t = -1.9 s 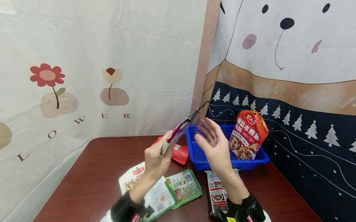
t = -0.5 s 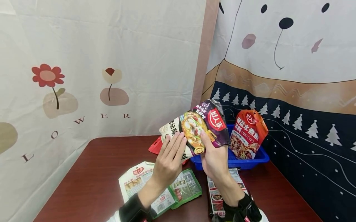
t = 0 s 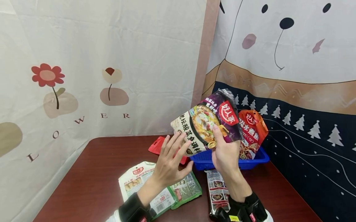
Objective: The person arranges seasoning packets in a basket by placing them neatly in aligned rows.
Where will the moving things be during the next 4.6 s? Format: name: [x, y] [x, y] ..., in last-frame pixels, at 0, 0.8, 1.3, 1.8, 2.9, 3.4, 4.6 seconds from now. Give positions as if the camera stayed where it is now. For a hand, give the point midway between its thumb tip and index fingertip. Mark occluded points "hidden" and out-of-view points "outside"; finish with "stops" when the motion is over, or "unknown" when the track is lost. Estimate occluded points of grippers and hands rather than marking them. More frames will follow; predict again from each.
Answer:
purple and cream seasoning packet: [206, 122] [232, 115] [233, 116] [238, 120] [236, 133] [234, 137] [234, 136]
left hand: [192, 151] [204, 161] [203, 164] stops
right hand: [221, 118] [247, 111] [246, 111] [246, 115] [245, 132] [242, 135] [242, 128]

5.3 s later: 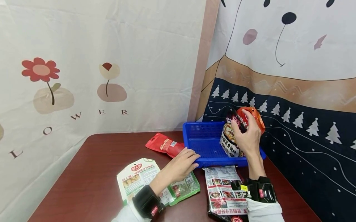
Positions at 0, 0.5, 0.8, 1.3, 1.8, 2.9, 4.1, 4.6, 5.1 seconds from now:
black and red seasoning packet: [224, 193] [224, 193] [224, 193] [224, 193] [224, 193] [227, 194] [229, 192] [219, 178] [204, 168]
left hand: [200, 162] [200, 162] [200, 161] [203, 165] [212, 174] [227, 213] [222, 200] [211, 172] [200, 156]
right hand: [239, 115] [217, 121] [213, 131] [215, 147] [216, 162] stops

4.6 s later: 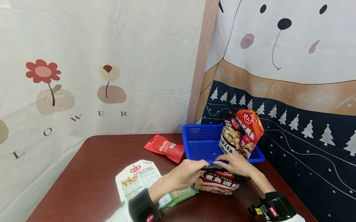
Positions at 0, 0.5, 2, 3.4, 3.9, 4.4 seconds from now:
black and red seasoning packet: [218, 179] [203, 169] [171, 146] [178, 149] [197, 135] [216, 127]
left hand: [210, 172] [199, 157] [160, 134] [170, 136] [174, 131] [200, 155]

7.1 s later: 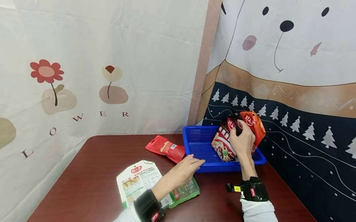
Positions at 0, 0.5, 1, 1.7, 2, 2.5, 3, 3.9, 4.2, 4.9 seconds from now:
white and green mushroom soup packet: [143, 187] [143, 187] [143, 187] [143, 187] [143, 187] [143, 187] [143, 187] [145, 190] [144, 190] [149, 183]
left hand: [203, 167] [203, 166] [202, 166] [202, 167] [199, 165] [164, 154] [154, 157] [148, 164] [147, 161] [149, 147]
right hand: [238, 124] [223, 123] [208, 148] [203, 167] stops

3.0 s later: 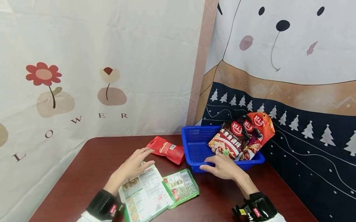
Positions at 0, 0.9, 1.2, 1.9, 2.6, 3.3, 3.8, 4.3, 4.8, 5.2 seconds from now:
white and green mushroom soup packet: [146, 192] [144, 191] [144, 191] [149, 183] [165, 162] [164, 163] [166, 164] [166, 165] [169, 155] [179, 134]
left hand: [153, 158] [147, 165] [146, 162] [148, 148] [152, 136] [153, 135] [157, 138] [160, 140] [161, 131] [154, 125]
right hand: [202, 169] [202, 168] [202, 168] [203, 168] [203, 168] [178, 163] [170, 168] [168, 166] [173, 156] [186, 138]

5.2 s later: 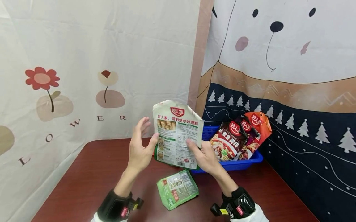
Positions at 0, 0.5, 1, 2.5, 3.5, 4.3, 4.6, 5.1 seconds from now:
white and green mushroom soup packet: [178, 134] [181, 131] [179, 134] [181, 171] [185, 153] [189, 140] [188, 141] [186, 142]
left hand: [154, 127] [164, 137] [161, 138] [189, 172] [177, 145] [180, 153] [178, 152] [176, 151]
right hand: [185, 139] [189, 136] [184, 141] [193, 139] [207, 130] [213, 128] [211, 128] [202, 134]

